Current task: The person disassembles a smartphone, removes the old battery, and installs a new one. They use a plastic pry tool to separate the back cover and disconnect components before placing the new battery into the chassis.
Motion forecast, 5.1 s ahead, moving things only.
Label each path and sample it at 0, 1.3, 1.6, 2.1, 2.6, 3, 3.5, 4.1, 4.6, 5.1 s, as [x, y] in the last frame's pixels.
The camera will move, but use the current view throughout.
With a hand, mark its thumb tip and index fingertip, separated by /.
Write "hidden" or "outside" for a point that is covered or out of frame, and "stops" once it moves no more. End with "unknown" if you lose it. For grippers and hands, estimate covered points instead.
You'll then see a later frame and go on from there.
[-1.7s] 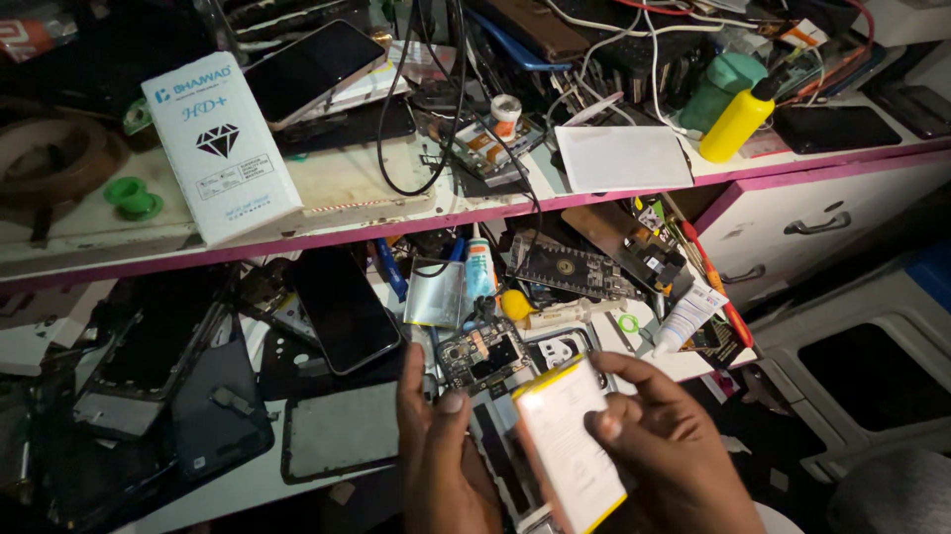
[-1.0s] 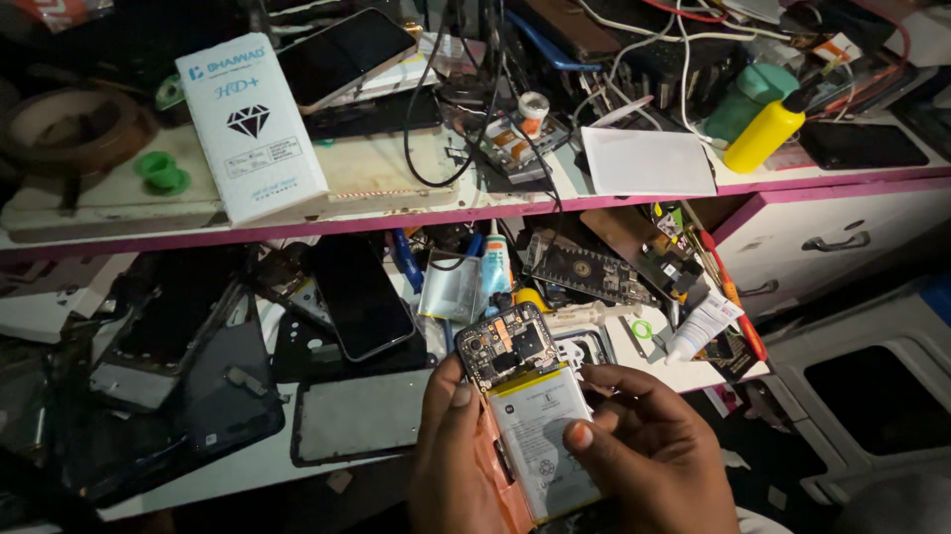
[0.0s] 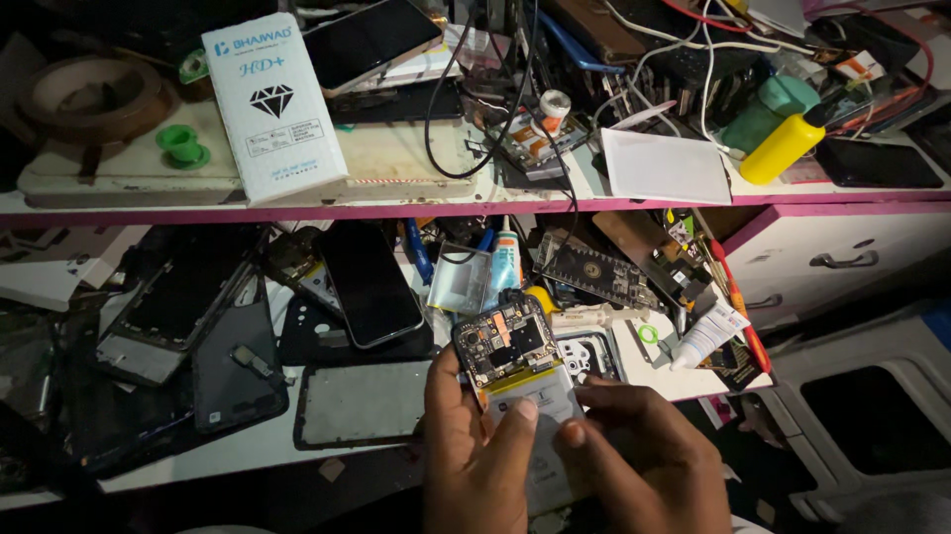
white phone battery with yellow edges: [536, 441] [519, 423] [524, 430] [570, 440] [583, 445] [585, 447] [585, 444] hidden hidden hidden
opened smartphone chassis with circuit board: [529, 418] [505, 401] [514, 406] [582, 417] [600, 424] [602, 424] [603, 420] [616, 419] [632, 423] [616, 419]
left hand: [530, 403]/[487, 332] [500, 390]/[477, 343] [510, 397]/[493, 344] [582, 439]/[587, 375] [586, 454]/[596, 394] [588, 453]/[599, 396] [593, 448]/[602, 395] [594, 433]/[606, 393] [585, 432]/[610, 401] [577, 442]/[605, 397]
right hand: [570, 434]/[584, 398] [589, 451]/[596, 381] [585, 454]/[592, 387] [613, 434]/[611, 379] [627, 434]/[620, 381] [633, 437]/[631, 388] [628, 436]/[632, 386] [621, 434]/[622, 380] [623, 439]/[615, 386] [624, 441]/[621, 381]

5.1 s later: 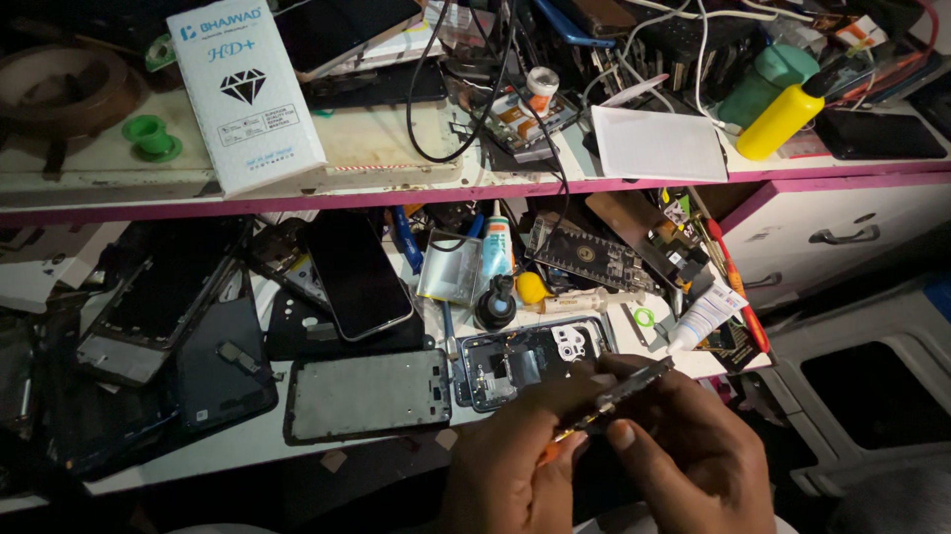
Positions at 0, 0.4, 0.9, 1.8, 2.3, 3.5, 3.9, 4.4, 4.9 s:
white phone battery with yellow edges: hidden [570, 436] hidden hidden [576, 434] [529, 398] [537, 394] [574, 391] [550, 376]
opened smartphone chassis with circuit board: [609, 406] [603, 408] [635, 431] [637, 437] [610, 411] [511, 377] [521, 373] [556, 372] [532, 354]
left hand: [569, 431]/[597, 384] [579, 439]/[589, 384] [602, 444]/[616, 410] [588, 451]/[615, 415] [584, 437]/[590, 393] [527, 390]/[484, 324] [544, 394]/[501, 311] [541, 410]/[526, 322] [523, 385]/[505, 321]
right hand: [619, 428]/[615, 366] [611, 427]/[619, 367] [631, 441]/[638, 386] [649, 450]/[654, 405] [622, 435]/[629, 380] [585, 425]/[571, 423] [595, 410]/[580, 408] [632, 396]/[600, 393] [565, 444]/[579, 371]

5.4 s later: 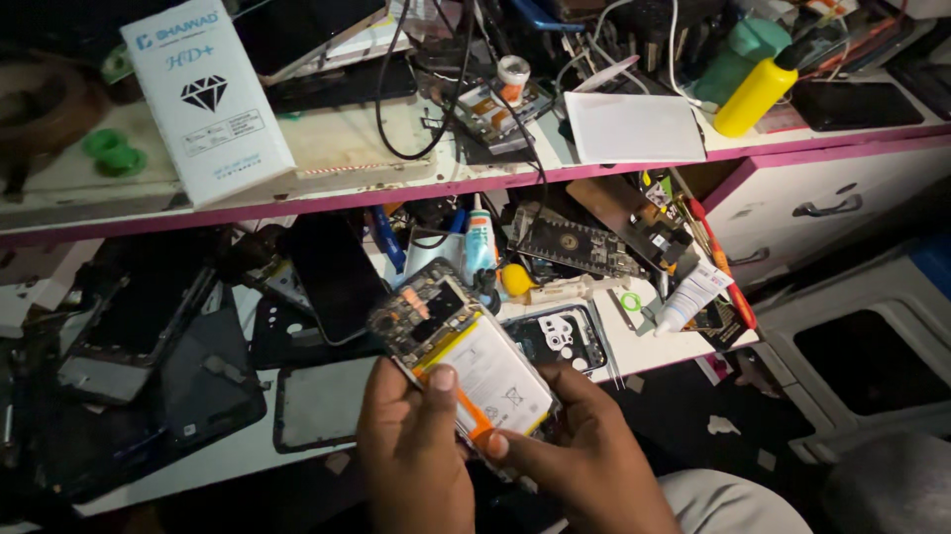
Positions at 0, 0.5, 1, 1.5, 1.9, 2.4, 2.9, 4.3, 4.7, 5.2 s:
white phone battery with yellow edges: [487, 383] [415, 369] [386, 368] [390, 371] [395, 372] [392, 371] [480, 391] [550, 423] [541, 420] [544, 414]
opened smartphone chassis with circuit board: [471, 368] [390, 363] [360, 365] [364, 367] [368, 368] [365, 368] [467, 374] [533, 393] stops
blue phone mid-frame: [547, 341] [547, 341] [506, 347] [506, 351] [510, 344] [539, 330] [615, 361] hidden hidden [611, 397]
left hand: [444, 362]/[446, 334] [338, 372]/[350, 341] [325, 378]/[322, 350] [332, 378]/[323, 344] [335, 379]/[324, 345] [338, 381]/[320, 344] [460, 385]/[428, 331] [534, 393]/[536, 388] [533, 391]/[529, 351] [482, 375]/[472, 336]
right hand: [501, 436]/[508, 381] [606, 366]/[613, 353] [558, 365]/[562, 342] [560, 388]/[550, 376] [568, 381]/[563, 367] [617, 371]/[602, 342] [675, 353]/[666, 335] [641, 366]/[626, 352] [648, 366]/[629, 350] [656, 366]/[638, 349]

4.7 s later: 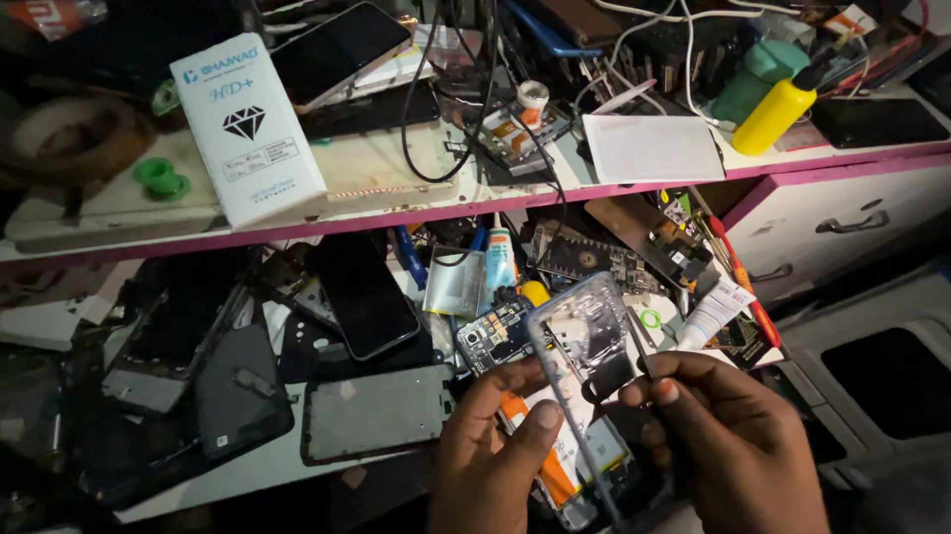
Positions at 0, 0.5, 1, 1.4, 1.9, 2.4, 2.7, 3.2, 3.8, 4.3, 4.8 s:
white phone battery with yellow edges: [559, 438] [562, 432] [562, 438] [559, 444] [554, 468] [556, 465] [551, 473] [557, 465] [551, 469] [552, 442] [549, 443]
opened smartphone chassis with circuit board: [545, 411] [550, 405] [550, 416] [546, 421] [543, 443] [542, 440] [541, 448] [546, 439] [540, 442] [544, 425] [543, 424]
blue phone mid-frame: [606, 403] [634, 403] [624, 397] [659, 394] [664, 395] [655, 397] [650, 398] [646, 394] [642, 398] [548, 417] [543, 421]
left hand: [551, 409]/[546, 369] [500, 393]/[489, 354] [502, 387]/[531, 371] [493, 385]/[522, 367] [529, 405]/[532, 377] [541, 405]/[542, 390] [543, 411]/[539, 380] [538, 410]/[541, 384] [527, 408]/[538, 379] [460, 377]/[504, 360] [488, 430]/[486, 386]
right hand: [665, 383]/[646, 368] [674, 384]/[655, 367] [672, 384]/[653, 365] [684, 380]/[664, 363] [688, 376]/[667, 363] [681, 376]/[660, 361] [677, 373]/[658, 359] [675, 375]/[656, 360] [670, 375]/[652, 360] [606, 391]/[597, 384] [588, 405]/[587, 395]

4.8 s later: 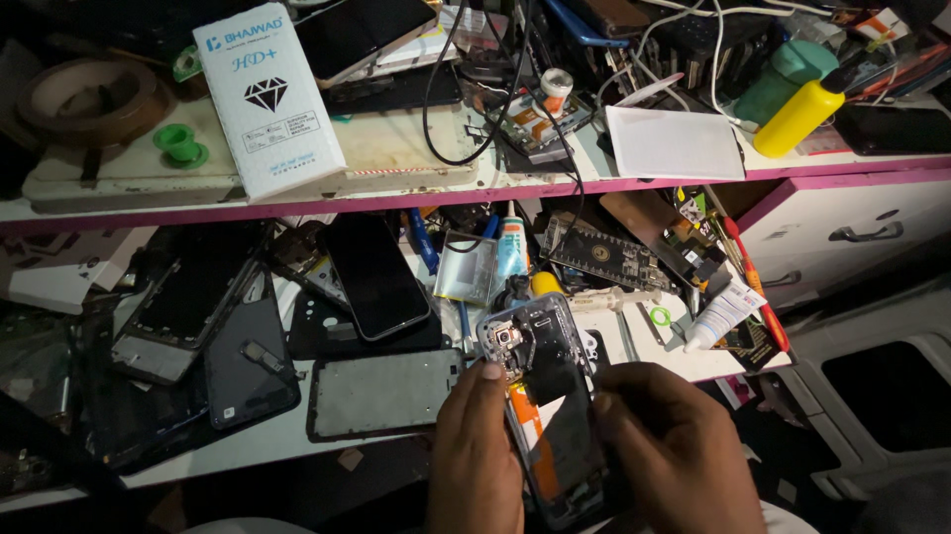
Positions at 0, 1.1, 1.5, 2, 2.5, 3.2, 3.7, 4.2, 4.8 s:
white phone battery with yellow edges: [559, 433] [588, 484] [603, 489] [630, 490] [609, 490] [610, 515] [612, 520] [594, 496] [576, 484]
opened smartphone chassis with circuit board: [553, 414] [589, 456] [604, 460] [631, 458] [611, 458] [621, 478] [623, 485] [596, 462] [574, 450]
blue phone mid-frame: [553, 411] [589, 451] [604, 455] [631, 453] [611, 454] [622, 474] [623, 480] [596, 459] [574, 447]
left hand: [496, 417]/[497, 373] [539, 402]/[546, 383] [552, 392]/[564, 385] [577, 401]/[604, 409] [571, 394]/[595, 422] [600, 425]/[601, 425] [600, 418]/[594, 402] [536, 384]/[552, 386] [500, 374]/[537, 386]
right hand: [600, 398]/[598, 388] [634, 377]/[618, 360] [662, 367]/[621, 364] [677, 361]/[637, 357] [668, 367]/[622, 353] [656, 394]/[628, 384] [640, 398]/[620, 407] [663, 396]/[629, 402] [618, 405]/[623, 451]

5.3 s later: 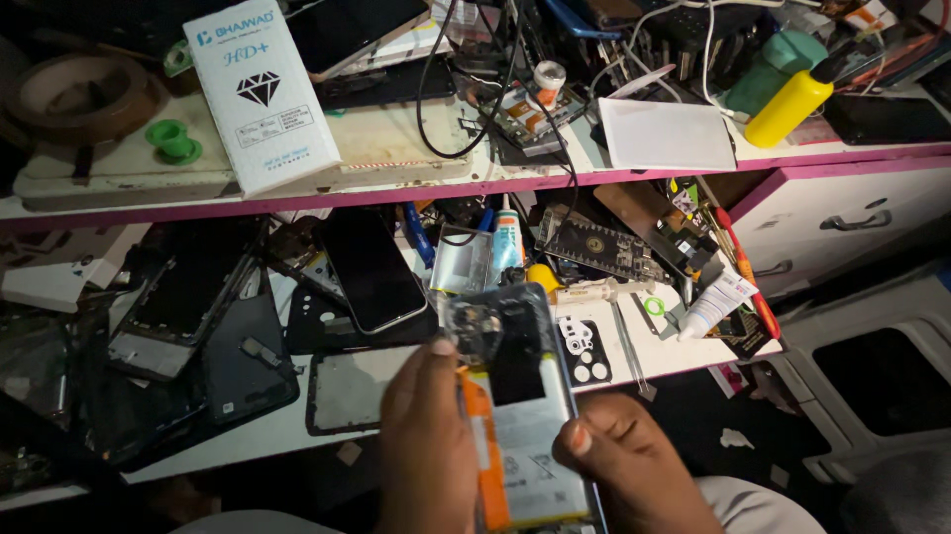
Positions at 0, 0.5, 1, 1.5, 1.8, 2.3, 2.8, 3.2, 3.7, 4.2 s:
white phone battery with yellow edges: [523, 442] [470, 425] [462, 412] [458, 414] [483, 385] [652, 459] [598, 464] [567, 449] [541, 431] [519, 407]
opened smartphone chassis with circuit board: [519, 417] [462, 403] [453, 393] [448, 392] [469, 365] [649, 458] [598, 461] [567, 453] [541, 437] [523, 423]
blue phone mid-frame: [519, 414] [462, 401] [452, 391] [448, 390] [469, 364] [649, 454] [598, 457] [567, 450] [541, 434] [523, 420]
left hand: [438, 343]/[467, 350] [362, 338]/[418, 331] [333, 348]/[386, 342] [331, 352]/[373, 341] [349, 349]/[384, 332] [533, 370]/[577, 396] [546, 379]/[576, 423] [516, 361]/[551, 401] [479, 340]/[524, 382] [438, 339]/[488, 370]
right hand: [573, 416]/[585, 458] [554, 469]/[561, 487] [538, 466]/[548, 495] [512, 478]/[498, 454] [528, 465]/[513, 415] [692, 384]/[694, 395] [669, 402]/[644, 412] [631, 407]/[628, 440] [603, 424]/[621, 469] [579, 435]/[598, 477]

